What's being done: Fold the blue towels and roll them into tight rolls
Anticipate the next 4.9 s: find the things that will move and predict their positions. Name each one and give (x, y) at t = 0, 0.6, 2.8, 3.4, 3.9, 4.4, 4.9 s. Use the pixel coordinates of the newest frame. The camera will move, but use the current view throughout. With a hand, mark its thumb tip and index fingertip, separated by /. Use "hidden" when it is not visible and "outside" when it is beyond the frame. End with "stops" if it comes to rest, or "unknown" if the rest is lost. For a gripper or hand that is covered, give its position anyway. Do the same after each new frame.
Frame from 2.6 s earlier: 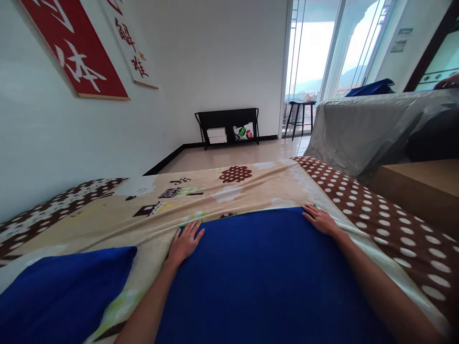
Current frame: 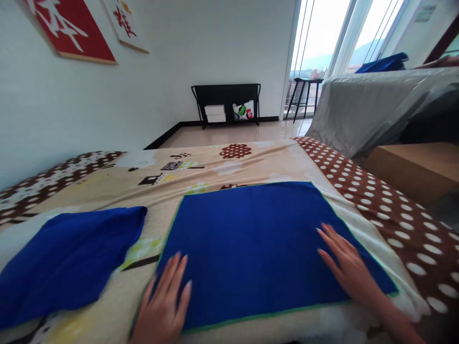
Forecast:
blue towel with green trim: (260, 244) (260, 244) (256, 242) (293, 229) (263, 201) (241, 151) (248, 224)
left hand: (173, 302)/(171, 273) (199, 202)/(196, 194) (251, 185)/(247, 182) (198, 131)/(198, 133) outside/(12, 84) (131, 131)/(130, 128) (163, 277)/(179, 275)
right hand: (337, 264)/(336, 238) (294, 187)/(295, 181) unknown

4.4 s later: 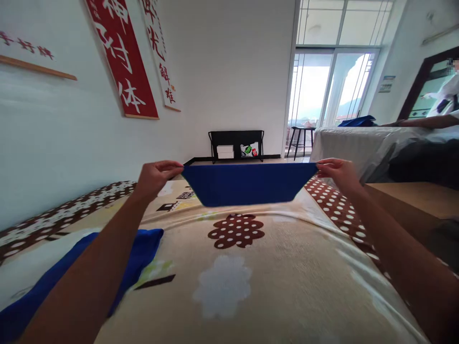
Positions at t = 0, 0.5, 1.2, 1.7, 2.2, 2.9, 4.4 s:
blue towel with green trim: (249, 184) (253, 249) (257, 265) (257, 269) stops
left hand: (186, 171)/(183, 169) (179, 290)/(191, 290) (171, 329)/(195, 311) (166, 326)/(186, 318) (166, 336)/(183, 329) (210, 312)/(218, 284) (246, 261)/(250, 244)
right hand: (316, 167)/(316, 166) (329, 274)/(326, 274) (344, 307)/(336, 302) (356, 318)/(336, 301) (359, 326)/(338, 308) (299, 301)/(292, 275) (255, 263)/(250, 248)

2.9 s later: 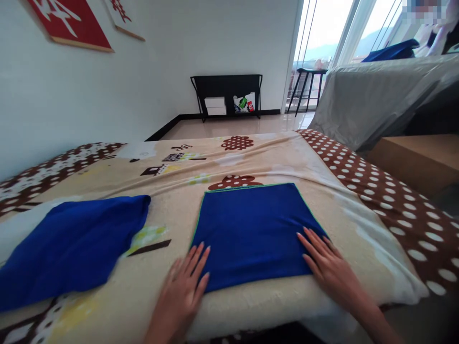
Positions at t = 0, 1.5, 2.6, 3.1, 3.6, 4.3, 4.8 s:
left hand: (210, 274)/(215, 249) (244, 225)/(248, 208) (254, 256)/(258, 233) (197, 289)/(210, 264) (208, 294)/(218, 269) (171, 300)/(191, 285) (184, 275)/(186, 270)
right hand: (301, 258)/(294, 236) (254, 226)/(248, 211) (273, 246)/(266, 228) (323, 262)/(312, 240) (330, 280)/(313, 261) (351, 271)/(338, 261) (341, 251)/(334, 246)

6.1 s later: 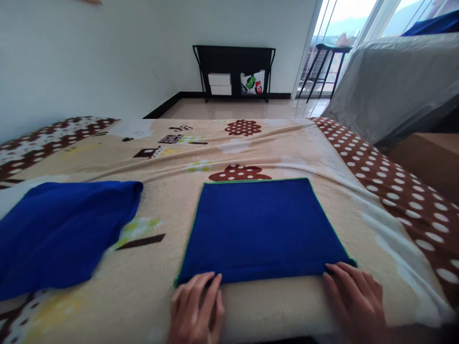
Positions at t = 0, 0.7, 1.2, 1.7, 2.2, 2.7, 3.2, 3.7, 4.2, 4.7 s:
left hand: (217, 294)/(225, 277) (191, 303)/(205, 279) (171, 288)/(189, 274) (156, 307)/(179, 293) (206, 277)/(212, 263) (207, 288)/(213, 272) (209, 284)/(215, 258) (246, 280)/(253, 253) (188, 297)/(203, 275) (186, 275)/(198, 268)
right hand: (326, 281)/(325, 268) (351, 295)/(338, 273) (353, 275)/(343, 261) (368, 286)/(355, 274) (322, 271)/(317, 261) (324, 273)/(318, 255) (318, 273)/(312, 248) (285, 277)/(277, 249) (351, 279)/(339, 254) (345, 265)/(338, 254)

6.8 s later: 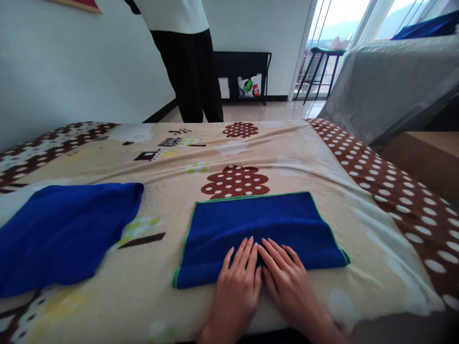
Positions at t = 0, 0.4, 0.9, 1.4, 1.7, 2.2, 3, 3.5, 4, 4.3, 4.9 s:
blue towel with green trim: (258, 237) (257, 238) (258, 238) (258, 249) (258, 248) (256, 244) (255, 244) (255, 239) (256, 252) stops
left hand: (252, 269)/(256, 245) (196, 274)/(200, 249) (183, 287)/(197, 272) (176, 286)/(190, 275) (195, 276)/(206, 262) (196, 278)/(202, 256) (179, 273)/(186, 249) (187, 268)/(198, 258) (221, 282)/(235, 261) (219, 278)/(225, 254) (247, 273)/(251, 246)
right hand: (272, 267)/(263, 245) (328, 258)/(322, 235) (340, 269)/(329, 254) (342, 268)/(333, 260) (327, 262)/(317, 248) (323, 261)/(319, 238) (335, 260)/(330, 236) (328, 253)/(320, 245) (303, 265)/(294, 251) (300, 267)/(295, 243) (272, 270)/(267, 242)

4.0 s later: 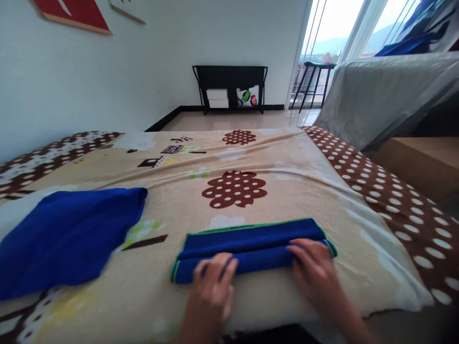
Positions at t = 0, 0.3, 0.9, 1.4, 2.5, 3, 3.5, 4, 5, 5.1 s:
blue towel with green trim: (254, 249) (253, 249) (253, 248) (253, 247) (253, 242) (252, 253) (251, 253) (250, 239) (251, 234) (250, 233)
left hand: (221, 277)/(234, 258) (220, 276)/(225, 252) (246, 270)/(249, 244) (222, 259)/(228, 236) (187, 265)/(197, 255) (219, 273)/(236, 251) (195, 283)/(206, 256) (230, 249)/(238, 230) (202, 250)/(204, 232) (202, 246)/(203, 232)
right hand: (298, 261)/(289, 248) (296, 264)/(291, 241) (269, 267)/(264, 241) (284, 254)/(282, 231) (321, 249)/(311, 240) (294, 265)/(274, 246) (315, 267)/(301, 246) (282, 242)/(266, 224) (306, 236)/(294, 220) (306, 232)/(293, 220)

